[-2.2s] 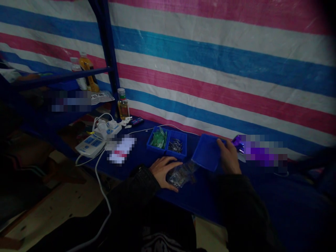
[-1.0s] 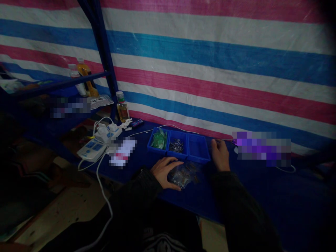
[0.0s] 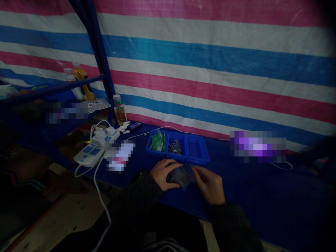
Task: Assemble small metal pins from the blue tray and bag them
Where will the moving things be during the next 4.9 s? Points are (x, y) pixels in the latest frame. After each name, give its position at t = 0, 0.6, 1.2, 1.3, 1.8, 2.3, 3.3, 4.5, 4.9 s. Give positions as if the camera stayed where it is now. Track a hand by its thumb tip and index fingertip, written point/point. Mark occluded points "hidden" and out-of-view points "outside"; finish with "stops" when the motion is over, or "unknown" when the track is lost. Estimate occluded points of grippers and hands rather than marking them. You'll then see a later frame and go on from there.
bunch of clear plastic bags: (182, 176) (178, 176) (178, 176) (178, 176) (178, 175) (178, 174) (181, 175) (177, 179) (176, 181)
left hand: (180, 189)/(183, 166) (177, 173)/(177, 174) (178, 175)/(177, 174) (178, 175)/(178, 173) (176, 172)/(176, 173) (174, 169)/(173, 165) (173, 166)/(174, 162) (176, 172)/(175, 173) (175, 172)/(175, 174)
right hand: (194, 172)/(191, 169) (179, 175)/(177, 171) (182, 174)/(179, 176) (183, 174)/(179, 177) (181, 174)/(178, 175) (182, 175)/(177, 174) (195, 165)/(191, 164) (182, 175)/(180, 166) (180, 177)/(179, 174)

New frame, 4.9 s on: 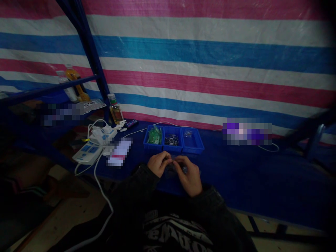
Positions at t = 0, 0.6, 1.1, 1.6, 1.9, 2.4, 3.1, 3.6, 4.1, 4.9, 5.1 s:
bunch of clear plastic bags: (172, 168) (174, 166) (174, 168) (173, 169) (179, 167) (175, 165) (174, 166) (178, 167) (176, 168) (174, 169) (173, 169)
left hand: (171, 160)/(171, 162) (172, 162)/(172, 157) (173, 161)/(173, 161) (172, 161)/(170, 157) (170, 158)/(172, 156) (170, 159)/(172, 155) (171, 159)/(173, 155) (177, 167)/(177, 159) (174, 163)/(174, 164) (173, 162)/(172, 163) (172, 161)/(174, 162)
right hand: (176, 163)/(175, 161) (180, 162)/(178, 159) (179, 162)/(176, 162) (177, 164)/(175, 163) (191, 163)/(184, 171) (183, 161)/(179, 158) (182, 161)/(178, 156) (187, 164)/(183, 163) (180, 163)/(178, 161) (178, 164)/(178, 154) (179, 163)/(176, 160)

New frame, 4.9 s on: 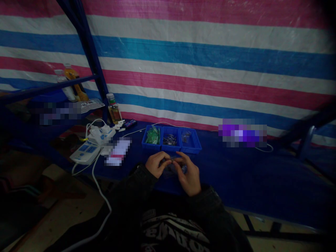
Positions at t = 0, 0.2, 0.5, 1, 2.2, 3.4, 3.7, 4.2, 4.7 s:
left hand: (171, 161)/(171, 162) (170, 160)/(172, 161) (167, 158)/(172, 157) (170, 161)/(170, 152) (171, 159)/(171, 159) (167, 156)/(171, 162) (168, 157)/(172, 162) (171, 163)/(169, 156) (167, 161)/(169, 160)
right hand: (176, 163)/(176, 154) (177, 162)/(174, 159) (180, 163)/(175, 159) (175, 163)/(177, 154) (176, 163)/(173, 162) (201, 162)/(191, 157) (191, 157)/(187, 150) (181, 159)/(178, 158) (178, 161)/(175, 160)

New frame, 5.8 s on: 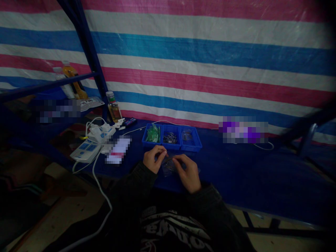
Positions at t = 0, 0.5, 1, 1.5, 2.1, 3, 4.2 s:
left hand: (166, 153)/(166, 152) (171, 157)/(170, 157) (172, 159)/(171, 161) (170, 157)/(171, 158) stops
right hand: (176, 159)/(172, 159) (176, 160)/(174, 161) (179, 160)/(175, 161) (177, 160)/(174, 159) (178, 159)/(175, 156) (178, 159)/(178, 154) (179, 158)/(177, 153)

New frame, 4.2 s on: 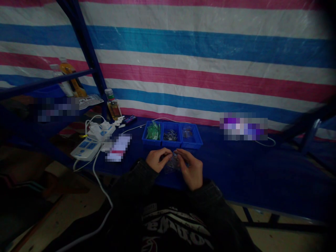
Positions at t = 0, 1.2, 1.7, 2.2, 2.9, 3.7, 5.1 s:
left hand: (172, 156)/(173, 156) (172, 156)/(172, 154) (173, 168)/(174, 159) (172, 156)/(171, 157) (174, 158)/(171, 156) (169, 155)/(172, 155) (170, 153)/(172, 153)
right hand: (179, 156)/(177, 150) (181, 155)/(178, 153) (180, 155)/(178, 153) (175, 158)/(173, 157) (178, 158)/(176, 161) (178, 158)/(177, 153) (180, 157)/(175, 155)

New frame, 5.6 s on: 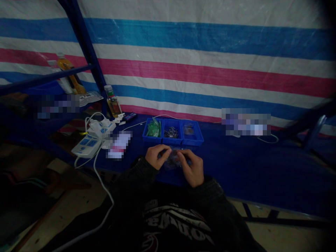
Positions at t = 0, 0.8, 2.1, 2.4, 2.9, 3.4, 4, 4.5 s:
left hand: (171, 151)/(172, 152) (171, 153)/(174, 153) (172, 158)/(173, 156) (171, 156)/(174, 156) (168, 150)/(171, 152) (174, 155)/(173, 153) stops

